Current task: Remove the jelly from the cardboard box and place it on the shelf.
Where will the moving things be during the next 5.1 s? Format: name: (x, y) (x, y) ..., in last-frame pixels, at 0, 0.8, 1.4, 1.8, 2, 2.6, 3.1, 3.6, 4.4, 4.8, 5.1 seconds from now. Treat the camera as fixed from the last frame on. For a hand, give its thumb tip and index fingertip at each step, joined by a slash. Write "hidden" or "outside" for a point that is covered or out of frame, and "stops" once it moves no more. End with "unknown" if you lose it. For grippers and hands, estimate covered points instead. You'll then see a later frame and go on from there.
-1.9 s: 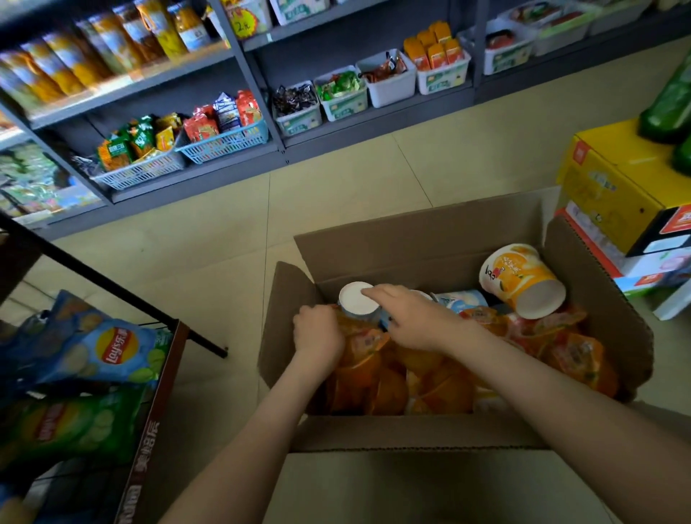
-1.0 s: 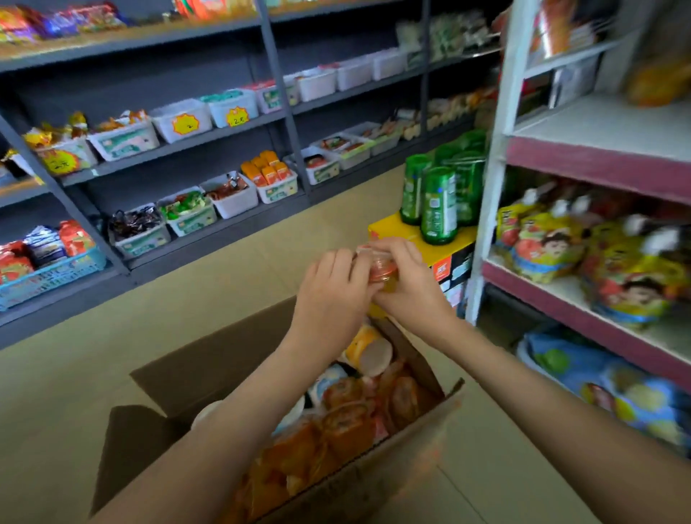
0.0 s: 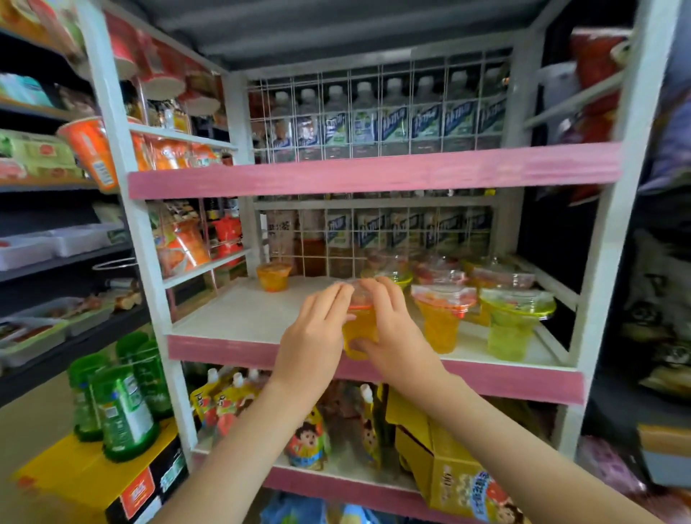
tall yellow jelly cup with red lid: (360, 324) (383, 315) (388, 313) (376, 314) stops
small orange jelly cup: hidden hidden hidden hidden hidden hidden outside outside (191, 302) (226, 299) (237, 292)
left hand: (342, 313)/(344, 289) (377, 316)/(371, 289) (391, 320)/(380, 293) (269, 393)/(262, 357) outside outside outside outside (199, 336)/(196, 290) (223, 303)/(234, 278) (233, 293)/(244, 277)
right hand: (355, 339)/(358, 279) (417, 315)/(425, 273) (438, 334)/(433, 295) (295, 376)/(284, 336) outside/(51, 506) outside outside outside (209, 320)/(204, 282) (250, 309)/(241, 282) (260, 296)/(248, 276)

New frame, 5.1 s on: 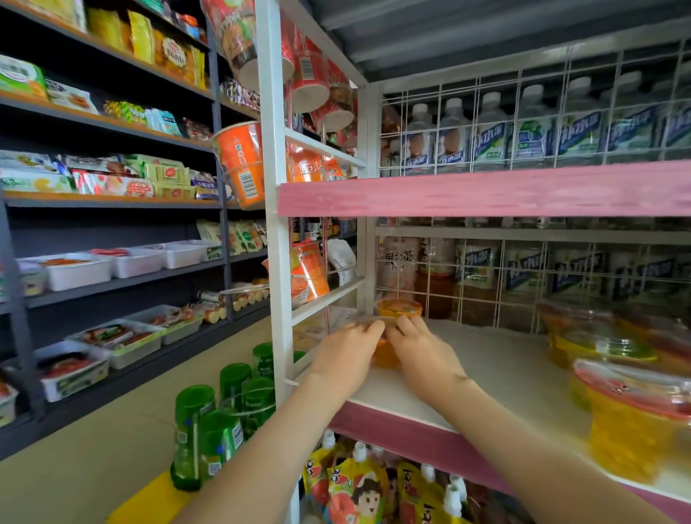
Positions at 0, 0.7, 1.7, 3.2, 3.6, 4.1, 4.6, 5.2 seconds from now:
small orange jelly cup: hidden hidden hidden (324, 421) (388, 375) (384, 375) (371, 371) (371, 371)
right hand: (398, 347)/(382, 318) (386, 344)/(372, 313) outside (323, 477)/(319, 387) (408, 383)/(381, 333) (388, 387)/(378, 337) (375, 412)/(367, 348) unknown

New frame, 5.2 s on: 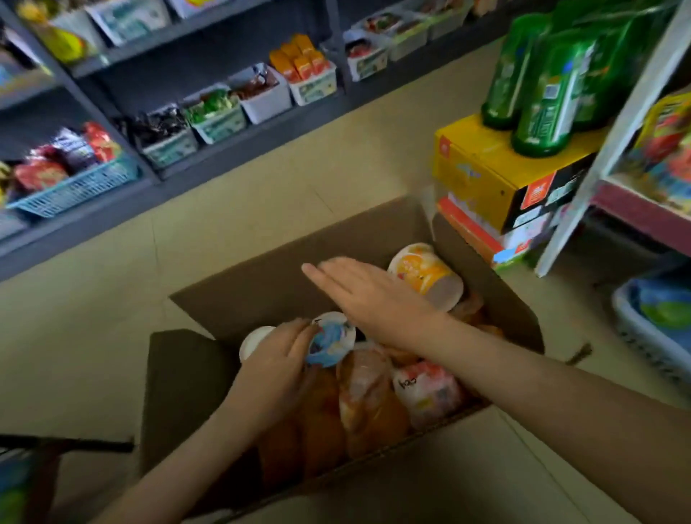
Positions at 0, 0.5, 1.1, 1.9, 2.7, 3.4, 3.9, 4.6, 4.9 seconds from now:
small orange jelly cup: (365, 373) (361, 375) (380, 363) outside outside outside outside outside outside
left hand: (313, 383)/(312, 335) (360, 438)/(372, 393) (369, 379)/(366, 357) outside outside outside outside outside outside
right hand: (357, 302)/(315, 265) (405, 386)/(366, 358) (387, 388)/(370, 333) outside unknown

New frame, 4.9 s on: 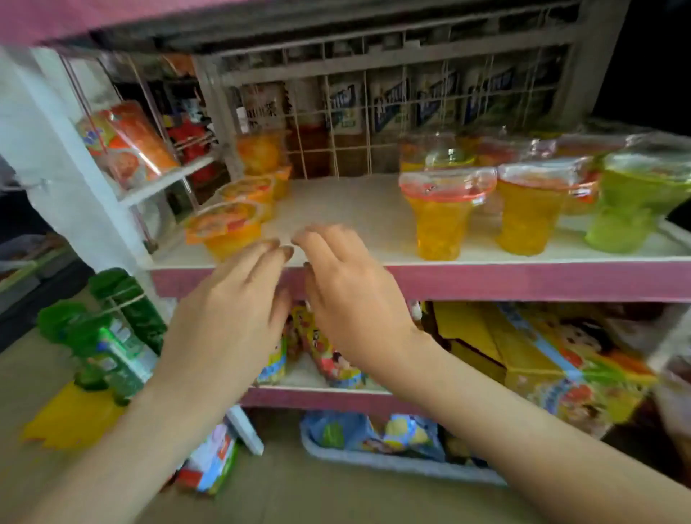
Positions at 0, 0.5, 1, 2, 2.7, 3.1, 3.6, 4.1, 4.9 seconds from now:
small orange jelly cup: hidden hidden hidden outside (222, 335) (255, 263) (254, 197) (230, 154) (237, 167)
left hand: (278, 293)/(281, 253) outside outside outside (233, 367)/(199, 320) (255, 293)/(229, 239) (251, 234)/(231, 165) (225, 174)/(214, 119) (231, 182)/(224, 149)
right hand: (318, 277)/(302, 250) outside outside outside (212, 308)/(194, 312) (253, 229)/(230, 251) (282, 223)/(263, 153) (257, 161)/(234, 113) (266, 171)/(241, 136)

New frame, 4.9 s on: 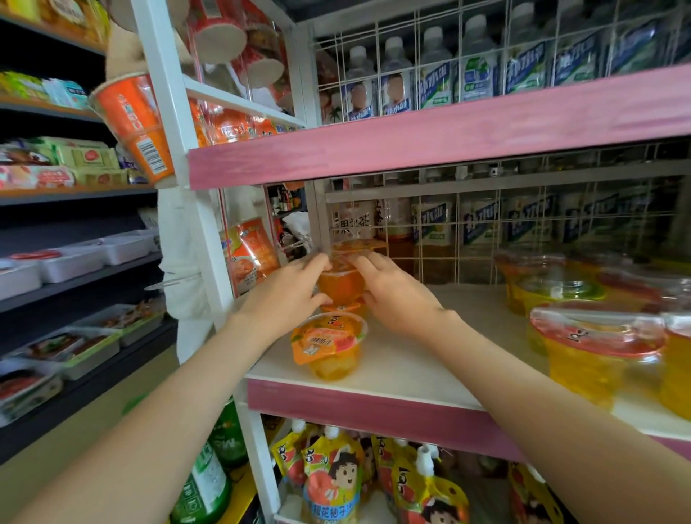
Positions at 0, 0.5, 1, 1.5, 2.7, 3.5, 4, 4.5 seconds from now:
small orange jelly cup: hidden hidden hidden hidden outside (145, 523) (327, 290) (326, 305)
left hand: (335, 294)/(332, 263) (317, 344)/(314, 298) unknown
right hand: (367, 284)/(347, 252) (367, 352)/(347, 303) outside outside unknown

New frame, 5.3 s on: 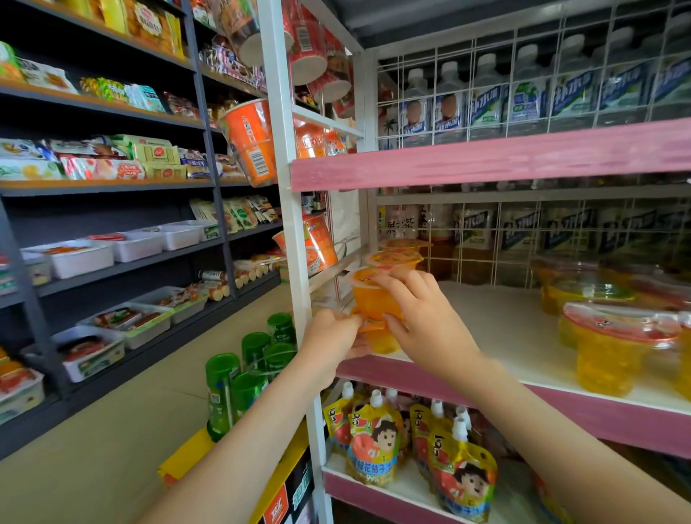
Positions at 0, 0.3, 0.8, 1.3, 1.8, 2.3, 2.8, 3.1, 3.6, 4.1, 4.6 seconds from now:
small jelly cup with red fruit: outside outside outside outside outside outside outside (379, 513) (486, 326) (469, 292) (461, 280)
left hand: (365, 314)/(362, 317) (350, 331)/(344, 328) outside outside outside outside outside (414, 521)/(374, 467) (467, 337)/(472, 303) (445, 302)/(457, 285) (449, 296)/(453, 265)
right hand: (389, 314)/(376, 276) (385, 342)/(379, 297) outside outside outside outside outside outside/(339, 454) (453, 339)/(485, 309) (457, 303)/(473, 284) (462, 284)/(468, 277)

